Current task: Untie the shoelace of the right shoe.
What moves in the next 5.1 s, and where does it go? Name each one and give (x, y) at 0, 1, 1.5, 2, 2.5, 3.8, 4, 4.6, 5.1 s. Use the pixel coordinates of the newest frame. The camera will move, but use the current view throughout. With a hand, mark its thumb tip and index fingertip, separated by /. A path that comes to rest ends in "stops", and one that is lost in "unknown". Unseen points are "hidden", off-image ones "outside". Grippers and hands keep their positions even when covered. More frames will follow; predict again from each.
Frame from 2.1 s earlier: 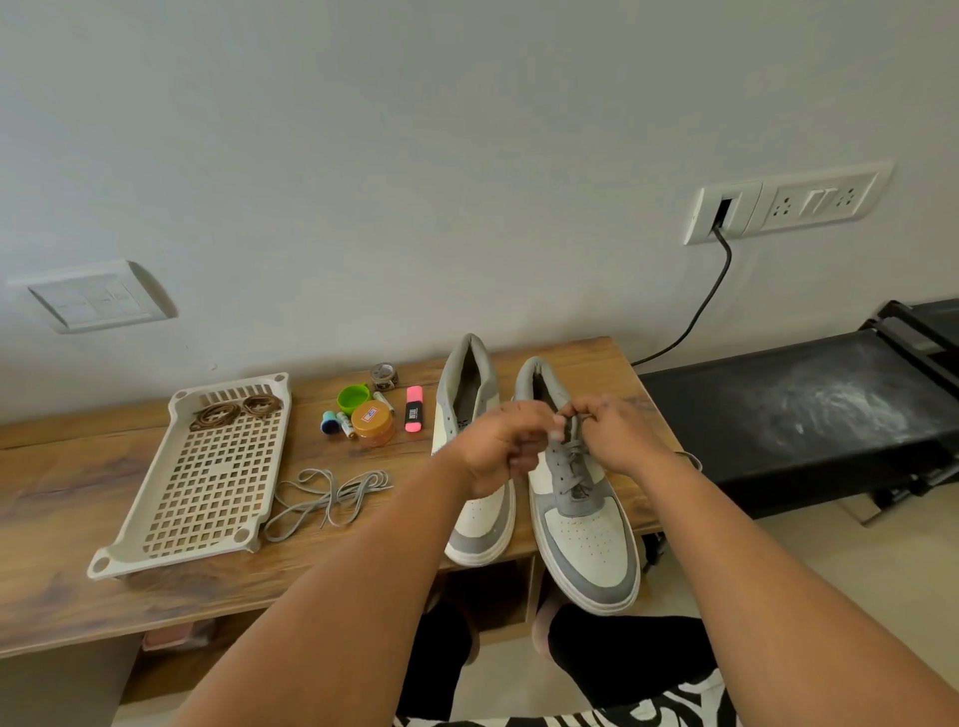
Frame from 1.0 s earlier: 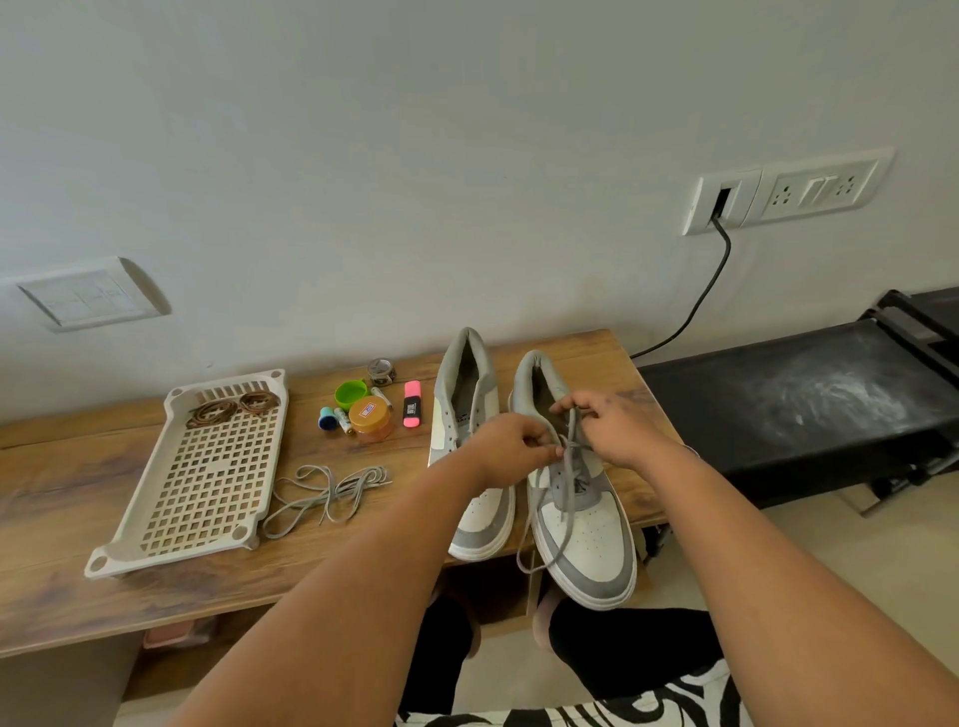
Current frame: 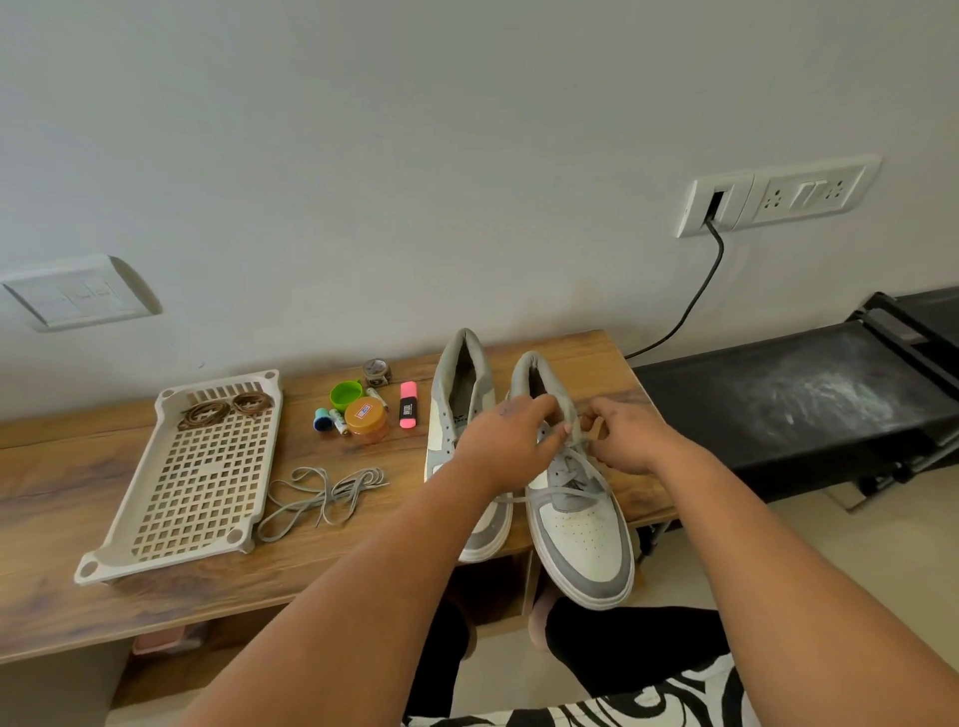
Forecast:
white and grey sneaker with lace: (571, 495) (569, 493) (568, 482) (568, 473) stops
grey shoelace: (571, 468) (567, 470) (566, 450) (565, 458) (564, 448) (573, 451) (576, 455) (574, 457) (565, 471)
left hand: (569, 419)/(554, 417) (503, 375)/(481, 370) (550, 442)/(544, 416) (532, 460)/(543, 398) (522, 450)/(543, 394) (520, 448)/(541, 399) (520, 448)/(542, 400) (524, 442)/(540, 398) (526, 443)/(542, 392)
right hand: (585, 442)/(582, 429) (551, 432)/(576, 449) (570, 438)/(562, 453) (549, 412)/(562, 437) (555, 411)/(566, 410) (603, 436)/(602, 434) (666, 476)/(667, 473) (640, 458)/(642, 459) (564, 479)/(567, 465)

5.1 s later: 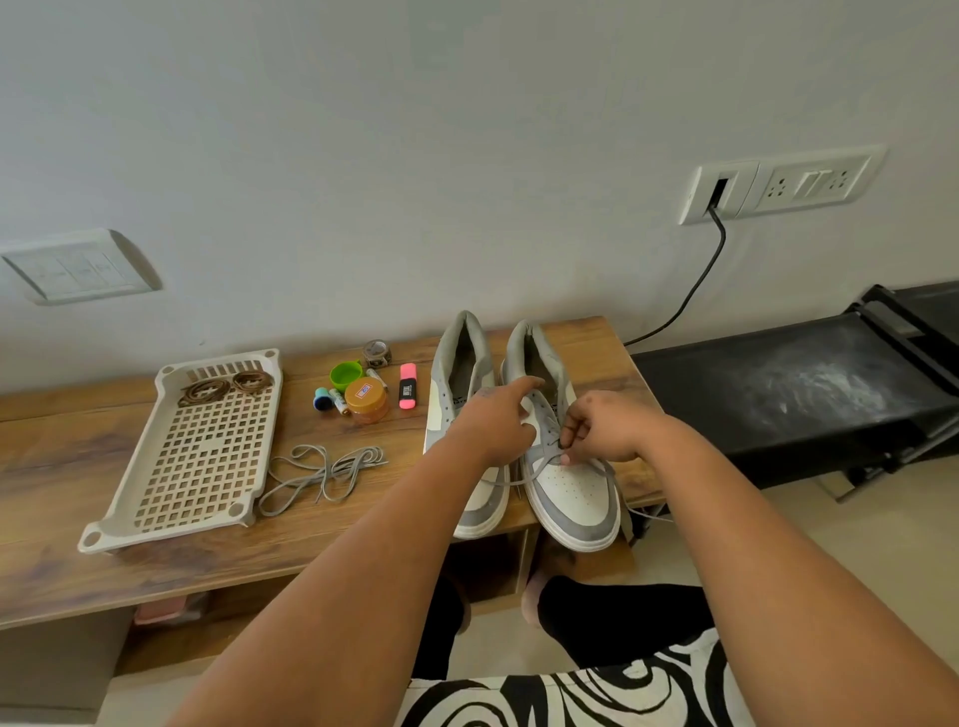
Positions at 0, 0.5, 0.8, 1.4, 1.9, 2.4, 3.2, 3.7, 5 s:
grey shoelace: (562, 453) (563, 446) (566, 442) (581, 415) (557, 436) (560, 433) (586, 411) (566, 418) (563, 431)
left hand: (524, 424)/(541, 375) (530, 427)/(544, 366) (532, 424)/(546, 364) (508, 449)/(498, 451) (493, 438)/(468, 440) (525, 433)/(552, 385) (525, 442)/(540, 390) (565, 406)/(541, 397) (512, 435)/(533, 388)
right hand: (561, 460)/(564, 446) (553, 437)/(561, 430) (557, 420)/(557, 429) (707, 321)/(688, 313) (635, 369)/(644, 358) (562, 398)/(555, 404) (671, 357)/(663, 373) (562, 407)/(551, 401) (552, 405)/(553, 405)

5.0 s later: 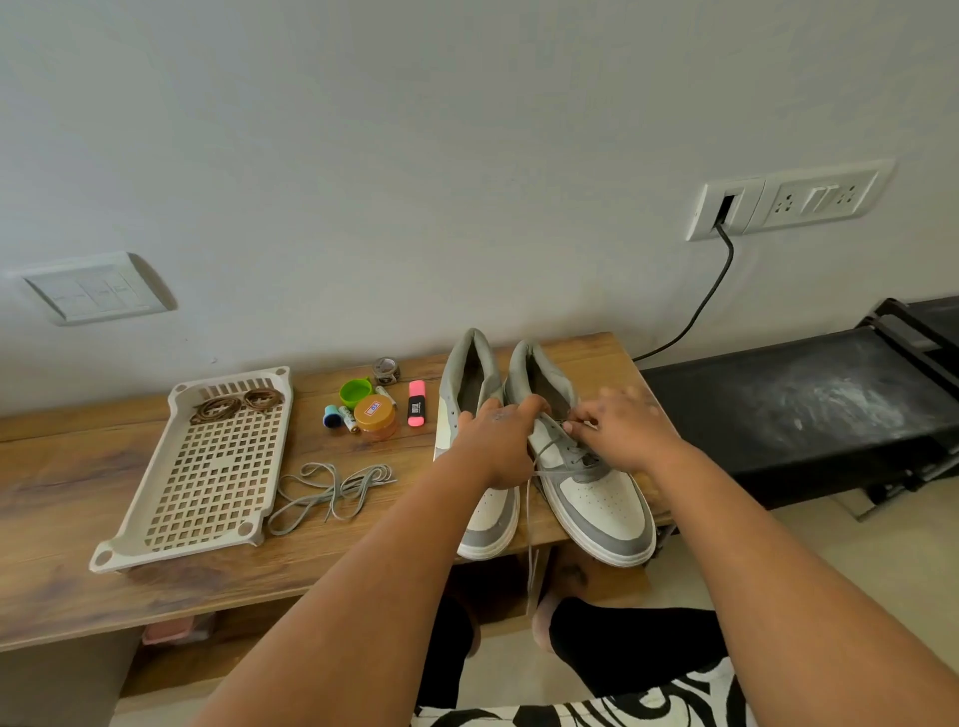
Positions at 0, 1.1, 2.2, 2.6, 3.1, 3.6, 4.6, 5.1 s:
white and grey sneaker with lace: (581, 463) (583, 462) (584, 463) (580, 468) (574, 470) (563, 474) (572, 470) (573, 471)
grey shoelace: (574, 448) (582, 443) (607, 452) (578, 449) (579, 456) (570, 452) (577, 452) (565, 438)
left hand: (522, 452)/(543, 405) (522, 456)/(544, 405) (568, 417)/(543, 413) (558, 416)/(558, 417) (580, 440)/(575, 435) (564, 399)/(556, 400) (577, 428)/(568, 433) (565, 382)/(564, 414)
right hand: (563, 422)/(563, 422) (607, 409)/(598, 398) (660, 450)/(671, 458) (575, 419)/(553, 387) (565, 411)/(548, 409) (574, 410)/(560, 389) (579, 411)/(560, 385) (573, 414)/(560, 400)

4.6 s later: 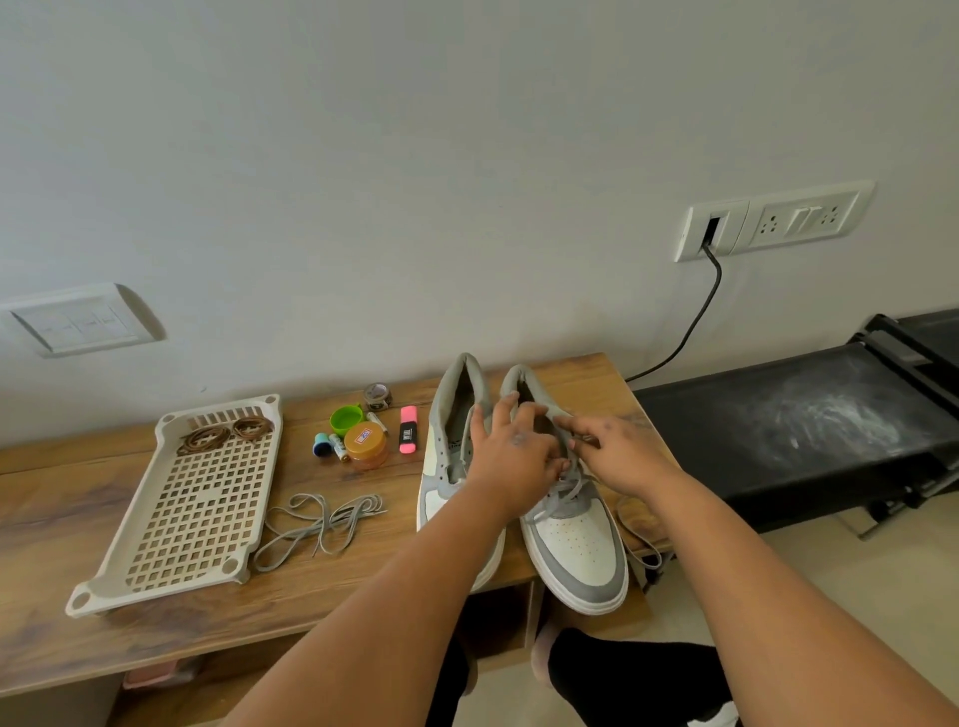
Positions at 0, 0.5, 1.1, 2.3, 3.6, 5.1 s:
grey shoelace: (569, 480) (557, 466) (541, 482) (563, 486) (564, 464) (582, 471)
left hand: (569, 455)/(560, 460) (555, 409)/(555, 441) (512, 402)/(522, 409) (545, 437)/(547, 426) (555, 455)/(545, 453) (522, 497)/(521, 504)
right hand: (570, 437)/(551, 411) (564, 441)/(551, 426) (557, 482)/(581, 482) (564, 477)/(555, 459) (611, 461)/(586, 431) (661, 462)/(667, 421)

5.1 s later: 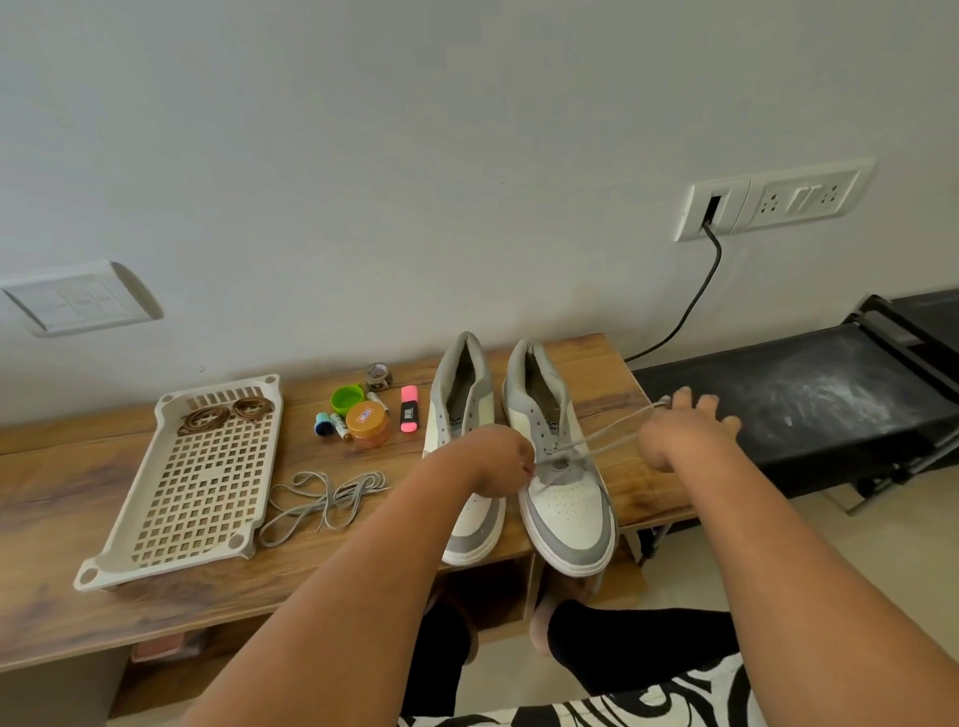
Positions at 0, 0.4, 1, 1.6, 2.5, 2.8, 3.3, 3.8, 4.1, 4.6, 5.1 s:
white and grey sneaker with lace: (559, 471) (560, 470) (558, 469) (573, 476) (578, 479) (573, 472) stops
grey shoelace: (583, 447) (589, 431) (553, 447) (577, 460) (573, 470) (573, 457) (572, 443) (574, 443) (576, 435) (583, 424) (595, 419)
left hand: (524, 471)/(523, 479) (521, 451)/(554, 408) (520, 456)/(558, 398) (544, 465)/(555, 382) (598, 513)/(557, 404) (592, 505)/(559, 401) (585, 496)/(549, 398) (570, 445)/(547, 417) (558, 426)/(551, 434) (572, 414)/(568, 402) (566, 403)/(563, 422)
right hand: (661, 438)/(667, 398) (632, 410)/(632, 380) (545, 440)/(551, 441) (569, 449)/(583, 456) (560, 450)/(575, 450) (562, 429)/(567, 440) (550, 447)/(560, 442) (569, 399)/(562, 434) (574, 455)/(569, 440) (557, 428)/(562, 423) (648, 354)/(605, 390)

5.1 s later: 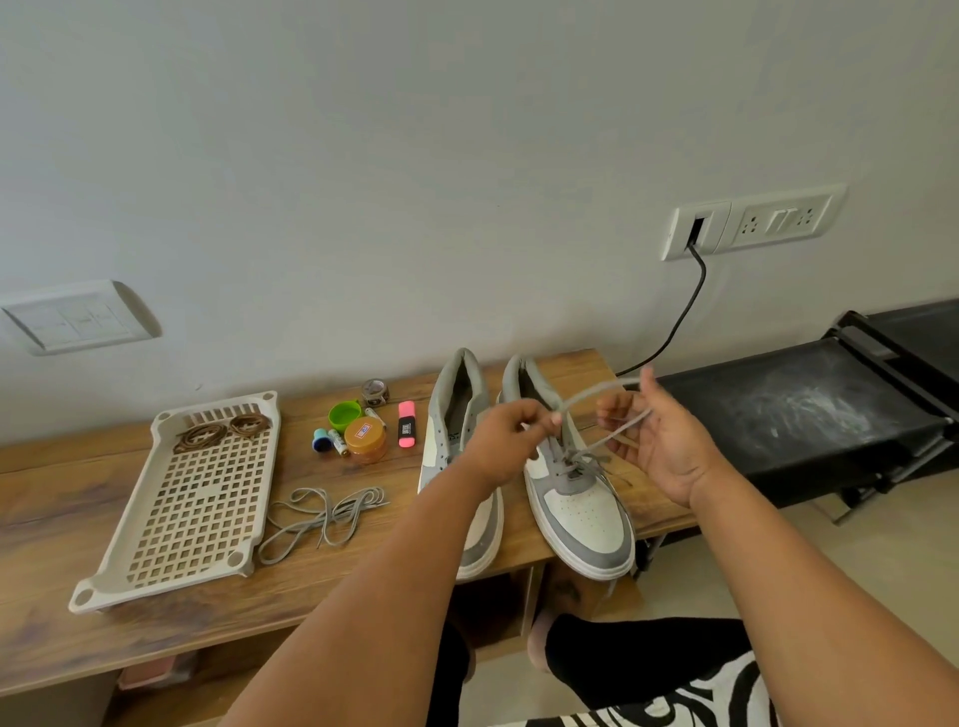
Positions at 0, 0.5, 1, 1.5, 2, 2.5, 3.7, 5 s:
grey shoelace: (590, 432) (565, 422) (573, 470) (580, 478) (566, 500) (568, 481) (562, 463) (576, 456)
left hand: (562, 416)/(560, 435) (540, 329)/(553, 358) (538, 437)/(528, 472) (564, 486)/(580, 442) (518, 472)/(523, 475) (526, 473)/(562, 431) (515, 475)/(541, 422) (525, 480)/(544, 413)
right hand: (639, 369)/(599, 403) (543, 460)/(541, 463) (562, 432)/(556, 409) (568, 451)/(565, 466) (571, 442)/(592, 468) (561, 453)/(569, 469) (568, 419)/(578, 433) (609, 435)/(600, 423)

